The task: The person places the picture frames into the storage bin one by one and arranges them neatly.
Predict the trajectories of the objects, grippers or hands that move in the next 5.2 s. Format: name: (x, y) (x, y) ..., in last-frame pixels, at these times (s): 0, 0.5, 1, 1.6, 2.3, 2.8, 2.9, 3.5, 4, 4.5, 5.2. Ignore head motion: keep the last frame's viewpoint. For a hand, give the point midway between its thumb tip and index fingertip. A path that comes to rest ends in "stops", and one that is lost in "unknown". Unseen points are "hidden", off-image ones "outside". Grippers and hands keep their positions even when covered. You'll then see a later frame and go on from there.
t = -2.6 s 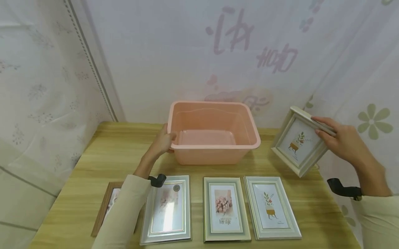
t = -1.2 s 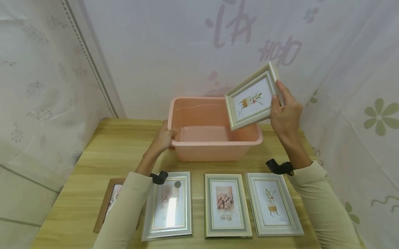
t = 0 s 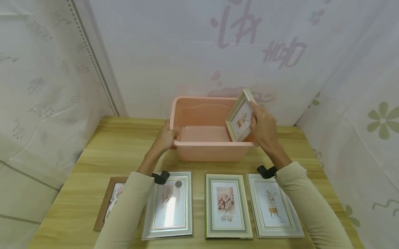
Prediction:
cream picture frame with plant print: (242, 118) (238, 123) (239, 123) (238, 124) (241, 124) (246, 126) stops
white picture frame with plant print: (273, 205) (273, 205) (273, 205) (273, 205) (273, 205) (273, 205) (273, 205) (273, 205) (272, 204) (273, 204) (281, 193)
right hand: (249, 108) (242, 113) (242, 114) (246, 115) (254, 111) (269, 126) (269, 131) (269, 166) (269, 180) (271, 180) (283, 168)

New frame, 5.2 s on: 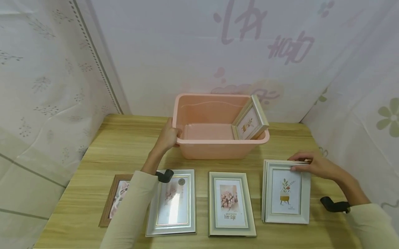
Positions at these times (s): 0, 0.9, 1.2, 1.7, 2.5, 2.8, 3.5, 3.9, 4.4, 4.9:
white picture frame with plant print: (286, 192) (284, 172) (284, 164) (282, 144) (271, 108) (265, 101) (254, 106) (250, 110) (246, 115) (243, 118)
right hand: (288, 166) (293, 155) (297, 144) (304, 126) (299, 90) (290, 83) (271, 87) (262, 93) (252, 101) (246, 105)

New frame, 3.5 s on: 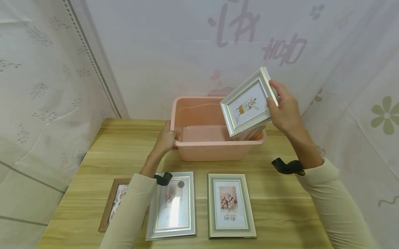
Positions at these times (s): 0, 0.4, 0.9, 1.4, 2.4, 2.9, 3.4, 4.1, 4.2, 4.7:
white picture frame with plant print: (249, 106) (245, 110) (242, 116) (239, 119) (235, 122) (232, 121) (232, 121) (238, 122) stops
right hand: (266, 88) (257, 94) (247, 102) (242, 106) (236, 112) (230, 114) (230, 114) (241, 113) stops

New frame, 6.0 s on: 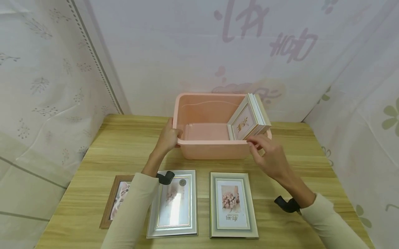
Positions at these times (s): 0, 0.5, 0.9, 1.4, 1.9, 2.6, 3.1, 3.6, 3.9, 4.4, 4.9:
gold-green picture frame with pink bouquet print: (233, 204) (233, 204) (233, 204) (233, 205) (234, 205) (236, 200) (237, 199) (237, 199) (234, 190) (238, 176) (245, 158)
right hand: (245, 143) (235, 163) (232, 170) (232, 179) (232, 179) (236, 173) (236, 170) (237, 175) (239, 174) (244, 156) (258, 141)

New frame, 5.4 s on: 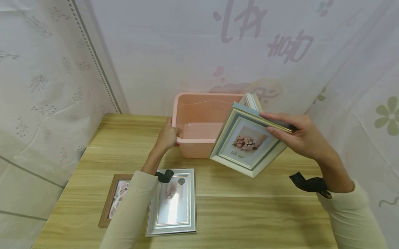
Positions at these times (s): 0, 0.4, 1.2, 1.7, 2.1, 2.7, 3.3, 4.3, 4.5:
gold-green picture frame with pink bouquet print: (249, 141) (254, 134) (262, 115) (261, 104) (257, 96) (251, 97) (244, 103) (233, 116) (230, 118)
right hand: (263, 126) (271, 117) (287, 97) (289, 86) (285, 81) (272, 84) (261, 89) (237, 105) (235, 108)

